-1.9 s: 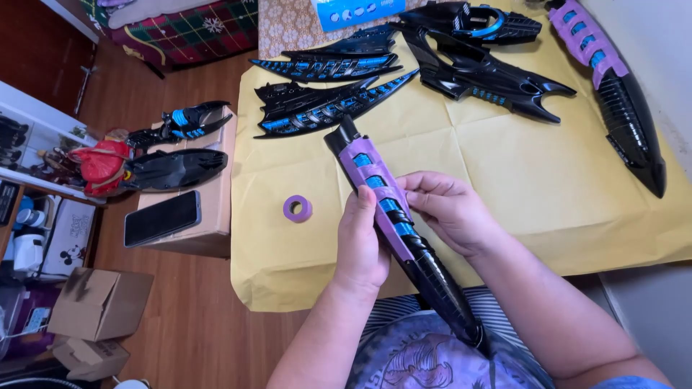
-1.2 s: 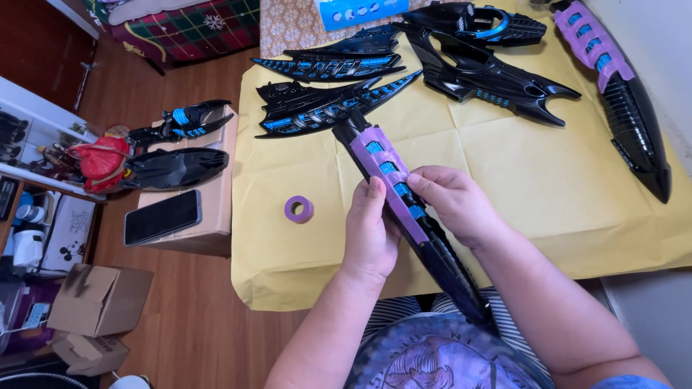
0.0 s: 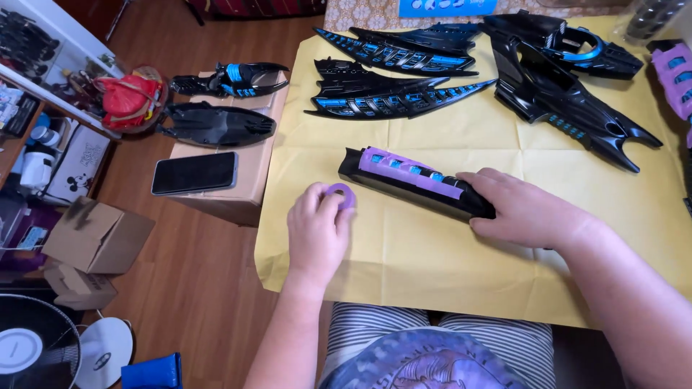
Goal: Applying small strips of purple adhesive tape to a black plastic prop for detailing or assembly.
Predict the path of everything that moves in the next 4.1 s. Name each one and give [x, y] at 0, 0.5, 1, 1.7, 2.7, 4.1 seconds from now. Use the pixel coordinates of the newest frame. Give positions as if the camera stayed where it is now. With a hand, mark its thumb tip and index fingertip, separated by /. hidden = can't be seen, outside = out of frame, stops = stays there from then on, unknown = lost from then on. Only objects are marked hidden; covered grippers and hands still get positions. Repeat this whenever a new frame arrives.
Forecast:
long black plastic prop piece with purple tape: [452, 199] [456, 194] [456, 194] [456, 194] [428, 211] [433, 263]
roll of purple tape: [339, 198] [416, 237] [418, 245] [405, 241] [340, 203] [340, 203]
left hand: [348, 209]/[340, 202] [436, 263]/[412, 245] [427, 255]/[415, 252] [416, 248]/[400, 249] [446, 212]/[429, 189] [451, 239]/[451, 232]
right hand: [479, 223]/[458, 176] [434, 252]/[432, 227] [450, 255]/[446, 259] [426, 251]/[429, 252] [432, 282]/[486, 236] [478, 228]/[489, 199]

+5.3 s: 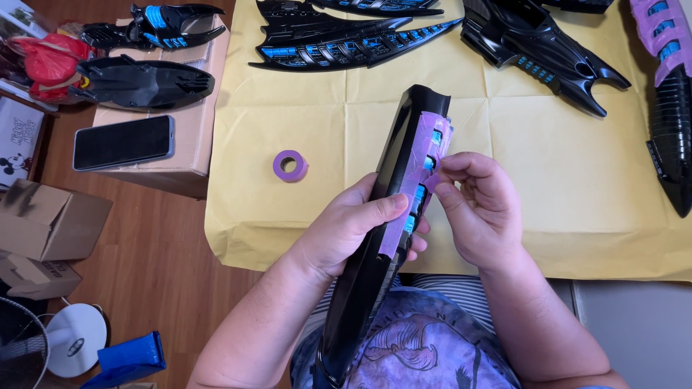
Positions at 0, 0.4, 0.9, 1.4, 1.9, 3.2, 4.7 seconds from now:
small strip of purple tape: [431, 182] [430, 180] [430, 181] [427, 180] [426, 179] [429, 189] [436, 198]
left hand: [410, 198]/[408, 196] [409, 198]/[405, 196] [406, 198]/[403, 196] [405, 198]/[402, 198] [408, 200]/[402, 198] [411, 215]/[409, 204] [413, 222]/[414, 211]
right hand: [439, 183]/[447, 160] [438, 183]/[446, 161] [437, 182]/[446, 161] [432, 182]/[442, 161] [427, 186]/[439, 165] [435, 193]/[439, 192] [440, 203]/[445, 195]

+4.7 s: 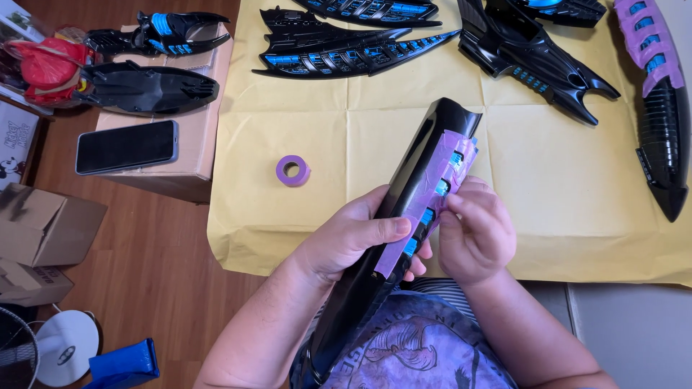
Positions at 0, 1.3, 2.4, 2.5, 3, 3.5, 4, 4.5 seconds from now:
long black plastic prop piece with purple tape: [396, 238] [403, 219] [399, 216] [402, 217] [403, 230] [400, 235] [393, 230] [388, 231]
left hand: [416, 224]/[416, 215] [404, 247]/[414, 212] [414, 236]/[419, 199] [414, 242]/[419, 207] [419, 232]/[422, 212] [416, 214]/[419, 207] [406, 193]/[411, 199] [400, 190]/[406, 196]
right hand: [441, 207]/[446, 199] [442, 214]/[446, 209] [442, 199]/[455, 184] [440, 204]/[454, 180] [430, 201]/[457, 169] [427, 195]/[438, 177] [435, 180]/[426, 166] [423, 184]/[422, 164]

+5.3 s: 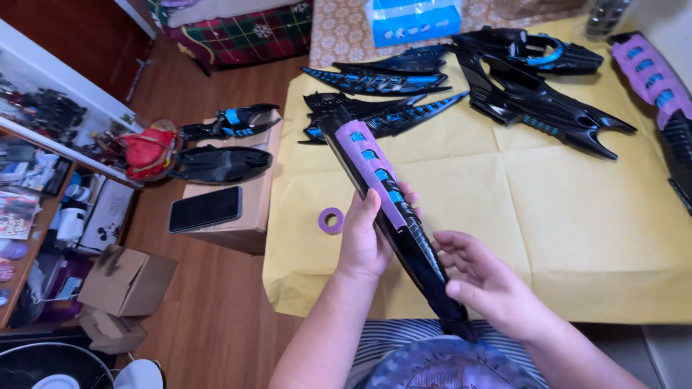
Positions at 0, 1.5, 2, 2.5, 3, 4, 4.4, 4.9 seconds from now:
long black plastic prop piece with purple tape: [398, 216] [435, 194] [435, 194] [435, 194] [435, 194] [436, 194] [424, 204] [446, 233]
roll of purple tape: [332, 220] [402, 244] [409, 254] [388, 246] [393, 255] [328, 229] stops
small strip of purple tape: hidden hidden hidden [424, 246] [410, 258] [448, 157] [478, 196] [524, 260]
left hand: [376, 191]/[390, 179] [407, 260]/[399, 251] [420, 265]/[406, 265] [404, 247]/[387, 255] [404, 258]/[388, 262] [351, 239]/[342, 234] [433, 221]/[406, 186] [450, 267]/[439, 200]
right hand: [449, 285]/[439, 237] [413, 263]/[414, 228] [435, 250]/[433, 256] [441, 242]/[443, 245] [414, 258]/[414, 257] [449, 220]/[450, 158] [446, 234]/[474, 200] [524, 260]/[528, 249]

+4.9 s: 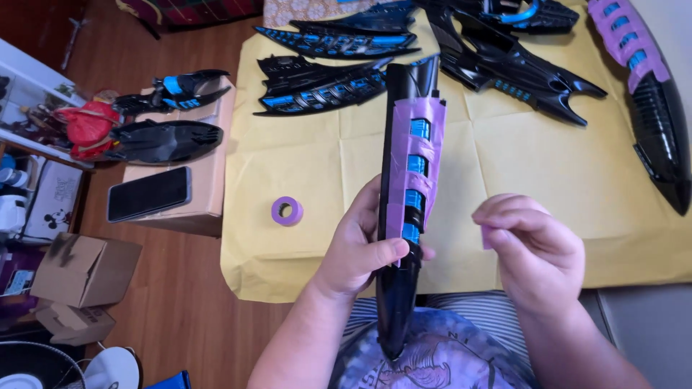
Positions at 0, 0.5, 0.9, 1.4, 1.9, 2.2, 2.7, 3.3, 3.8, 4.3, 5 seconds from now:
long black plastic prop piece with purple tape: [407, 211] [410, 228] [404, 239] [388, 234] [385, 233] [386, 233] [386, 234] [388, 232] [387, 237] [386, 224] [376, 214]
small strip of purple tape: [488, 236] [453, 236] [436, 230] [424, 207] [417, 205] [417, 206] [414, 204] [413, 204] [414, 207] [414, 200] [408, 192]
left hand: [410, 248]/[401, 174] [421, 260]/[416, 195] [416, 248]/[416, 208] [407, 223]/[413, 198] [407, 223]/[412, 198] [407, 224]/[412, 198] [409, 224]/[413, 198] [410, 207]/[402, 202] [415, 206]/[402, 206] [401, 192]/[389, 193] [391, 187]/[373, 188]
right hand: [488, 236]/[493, 223] [454, 233]/[451, 218] [434, 223]/[433, 222] [421, 200]/[418, 198] [418, 197]/[416, 195] [420, 198]/[417, 194] [417, 199]/[413, 191] [418, 204]/[411, 178] [421, 208]/[413, 177] [418, 200]/[416, 198] [408, 195]/[409, 201]

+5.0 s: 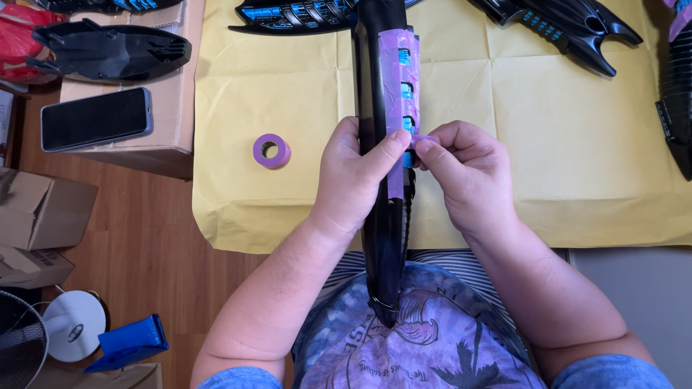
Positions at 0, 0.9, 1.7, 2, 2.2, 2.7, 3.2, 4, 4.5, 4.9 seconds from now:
small strip of purple tape: [422, 140] [419, 139] [424, 142] [418, 142] [412, 148] [405, 146] [406, 146] [412, 151] [409, 157] [408, 161]
left hand: [410, 130]/[385, 131] [406, 127]/[380, 129] [400, 133]/[380, 131] [410, 142]/[383, 132] [411, 141]/[381, 131] [396, 142]/[372, 131] [389, 144]/[369, 133] [402, 148]/[377, 131] [398, 153]/[378, 134] [400, 161]/[385, 134]
right hand: [422, 143]/[421, 151] [422, 141]/[422, 154] [410, 144]/[423, 154] [417, 140]/[421, 153] [420, 140]/[412, 156] [414, 142]/[410, 157] [412, 144]/[412, 159] [421, 143]/[419, 165] [416, 151]/[417, 173] [410, 165]/[414, 171]

